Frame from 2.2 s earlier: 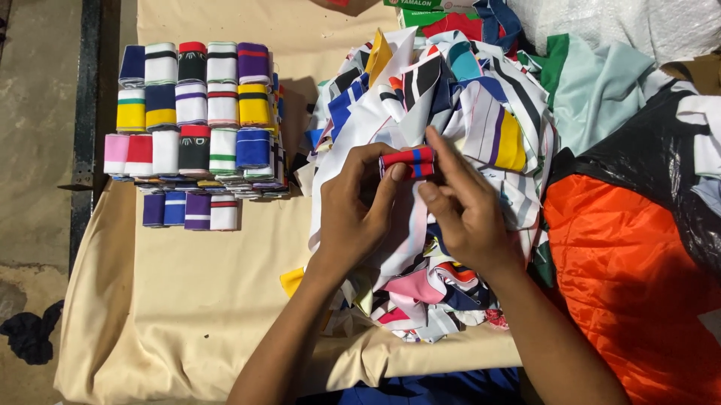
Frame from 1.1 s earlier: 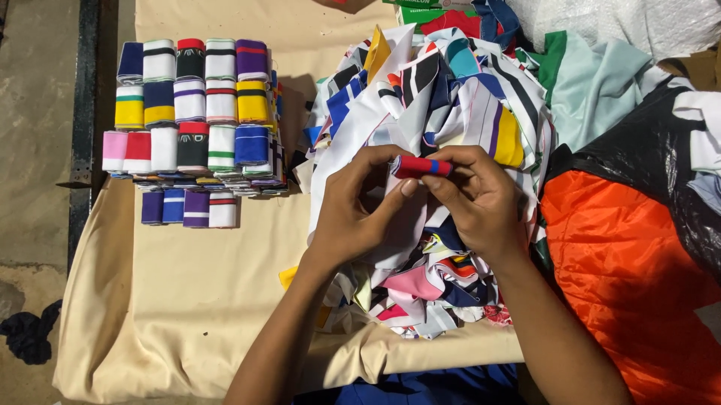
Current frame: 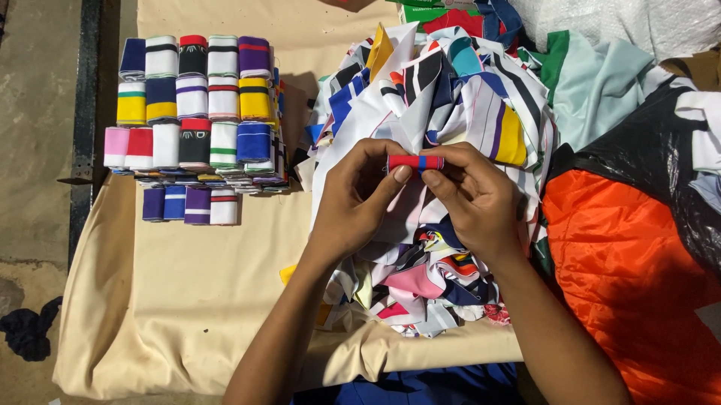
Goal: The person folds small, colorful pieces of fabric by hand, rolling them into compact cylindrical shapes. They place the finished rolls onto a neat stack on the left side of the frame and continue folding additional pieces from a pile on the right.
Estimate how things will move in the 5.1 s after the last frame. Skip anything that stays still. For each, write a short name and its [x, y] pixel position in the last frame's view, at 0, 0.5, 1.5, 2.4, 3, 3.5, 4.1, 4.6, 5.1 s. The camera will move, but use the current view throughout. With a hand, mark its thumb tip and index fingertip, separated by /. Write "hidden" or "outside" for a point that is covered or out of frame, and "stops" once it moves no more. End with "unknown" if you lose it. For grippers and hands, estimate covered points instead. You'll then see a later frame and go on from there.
right hand: [428, 172]/[426, 153] [431, 167]/[420, 128] [439, 173]/[438, 156] [435, 178]/[435, 147] [428, 180]/[432, 156] [437, 178]/[434, 161] [427, 175]/[434, 141] [424, 178]/[424, 151] [434, 179]/[430, 161]

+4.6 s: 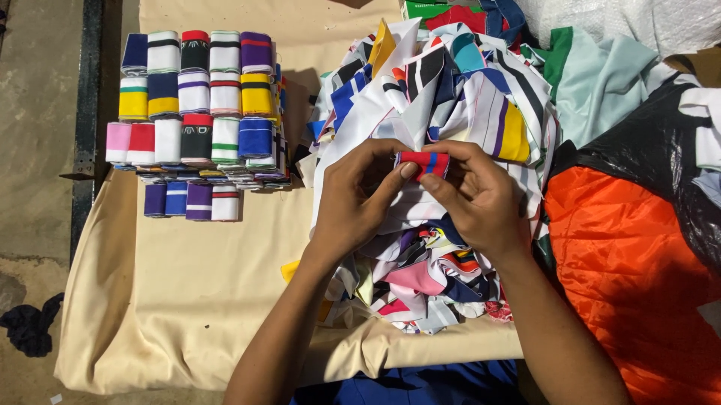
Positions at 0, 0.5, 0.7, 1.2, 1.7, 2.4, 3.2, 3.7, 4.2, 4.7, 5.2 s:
red fabric strip with blue stripe: [422, 164] [425, 164] [424, 169] [420, 161] [425, 160] [289, 235] [245, 245] [241, 221] [250, 205] [243, 203] [243, 201]
left hand: [411, 165]/[410, 149] [407, 173]/[411, 152] [405, 175]/[412, 148] [407, 171]/[405, 139] [418, 173]/[415, 155] [279, 265]/[263, 245] [227, 272]/[203, 227] [217, 249]/[184, 217] [220, 242]/[214, 233] [220, 226]/[216, 221] [227, 236]/[217, 222]
right hand: [426, 174]/[426, 147] [436, 175]/[432, 156] [434, 176]/[430, 159] [433, 170]/[435, 141] [437, 168]/[436, 142] [269, 248]/[265, 205] [230, 248]/[243, 220] [231, 225]/[233, 215] [242, 223]/[234, 201] [232, 219]/[223, 204] [242, 231]/[230, 216]

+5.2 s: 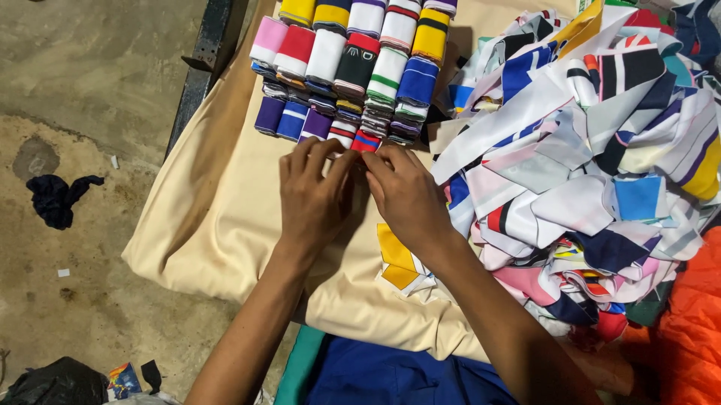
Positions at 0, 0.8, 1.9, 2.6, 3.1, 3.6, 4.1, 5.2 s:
yellow and white fabric strip with purple stripe: hidden hidden hidden hidden hidden hidden [636, 261] outside
bunch of colorful fabric scraps: [569, 197] [559, 219] [666, 203] [629, 196] [595, 209] outside [636, 176] [636, 176]
left hand: [357, 174]/[359, 156] [454, 227]/[462, 190] [634, 236]/[665, 157] [473, 282]/[469, 211] [499, 272]/[514, 254] outside [579, 234]/[548, 218] [647, 174]/[609, 218]
right hand: [367, 173]/[361, 155] [598, 224]/[593, 208] [673, 239]/outside [602, 310]/[643, 267] [514, 303]/[513, 275] outside outside outside

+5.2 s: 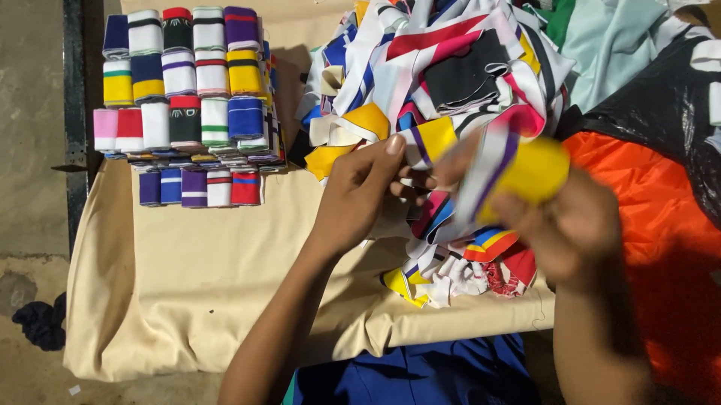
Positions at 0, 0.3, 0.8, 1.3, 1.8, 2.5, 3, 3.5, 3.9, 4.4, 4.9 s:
yellow and white fabric strip with purple stripe: [406, 287] [410, 281] [414, 290] [453, 255] [484, 195] [538, 62] outside [455, 34] [432, 52] [437, 38] [431, 10]
yellow and white fabric strip with purple stripe: [513, 174] [497, 81] [528, 101] stops
left hand: [400, 141]/[406, 185] [442, 284]/[403, 273] [409, 268]/[399, 259] [442, 236]/[437, 235] [458, 190]/[458, 190] outside/[437, 30] [477, 155]/[430, 154] [429, 79]/[420, 90] [435, 54]/[428, 47] [428, 46]/[424, 29] [411, 13]/[430, 25]
right hand: [500, 201]/[466, 163] [475, 100]/[489, 96] [502, 228]/[500, 205] [441, 296]/[471, 296] [460, 266]/[478, 222] [537, 94]/[537, 90] outside/[614, 34] [493, 13]/outside [458, 107]/[443, 106] [484, 39]/[436, 57] [427, 55]/[429, 46]

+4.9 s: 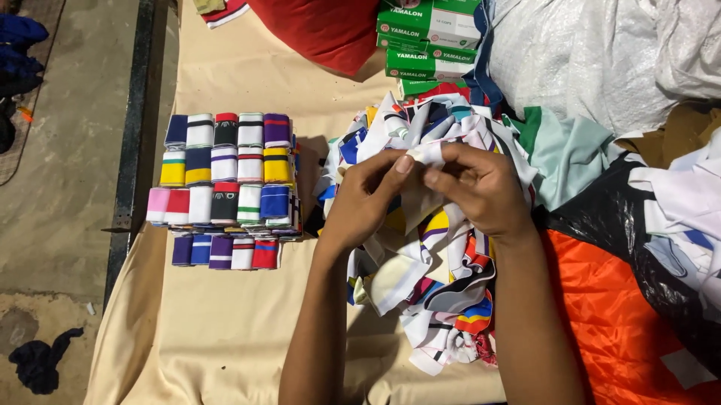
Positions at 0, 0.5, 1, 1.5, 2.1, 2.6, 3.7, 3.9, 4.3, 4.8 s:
yellow and white fabric strip with purple stripe: [421, 169] [413, 174] [428, 148] [421, 170] [421, 167] [422, 169] [416, 155] [416, 160] [419, 164] [418, 157]
left hand: [409, 157]/[423, 156] [410, 162]/[410, 156] [420, 173]/[415, 173] [419, 160]/[419, 150] [414, 162]/[411, 144] [402, 162]/[412, 138] [404, 161]/[406, 147] [405, 160]/[410, 144] [402, 165]/[408, 145] [402, 163]/[405, 152]
right hand: [421, 177]/[422, 170] [465, 144]/[437, 176] [434, 156]/[435, 138] [433, 153]/[431, 142] [425, 162]/[426, 147] [429, 164]/[423, 154] [429, 162]/[435, 140] [428, 166]/[425, 150] [438, 161]/[435, 148] [431, 168]/[434, 154]

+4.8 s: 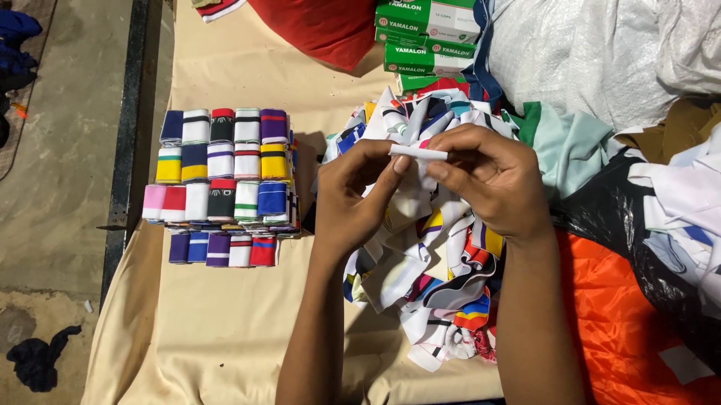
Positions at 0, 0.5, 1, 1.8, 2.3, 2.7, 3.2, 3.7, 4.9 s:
yellow and white fabric strip with purple stripe: [418, 154] [422, 164] [418, 157] [415, 153] [418, 155] [415, 173] [417, 161] [420, 155] [423, 158]
left hand: [402, 160]/[405, 149] [412, 176]/[414, 145] [401, 154]/[408, 146] [408, 164]/[409, 146] [403, 169]/[407, 149] [382, 166]/[407, 153] [404, 163]/[400, 143] [410, 172]/[407, 156] [412, 177]/[401, 131]
right hand: [431, 166]/[434, 151] [435, 156]/[435, 145] [430, 159]/[427, 146] [430, 170]/[427, 153] [435, 167]/[434, 146] [451, 162]/[437, 158] [420, 178]/[416, 144] [428, 172]/[428, 147] [436, 167]/[438, 151]

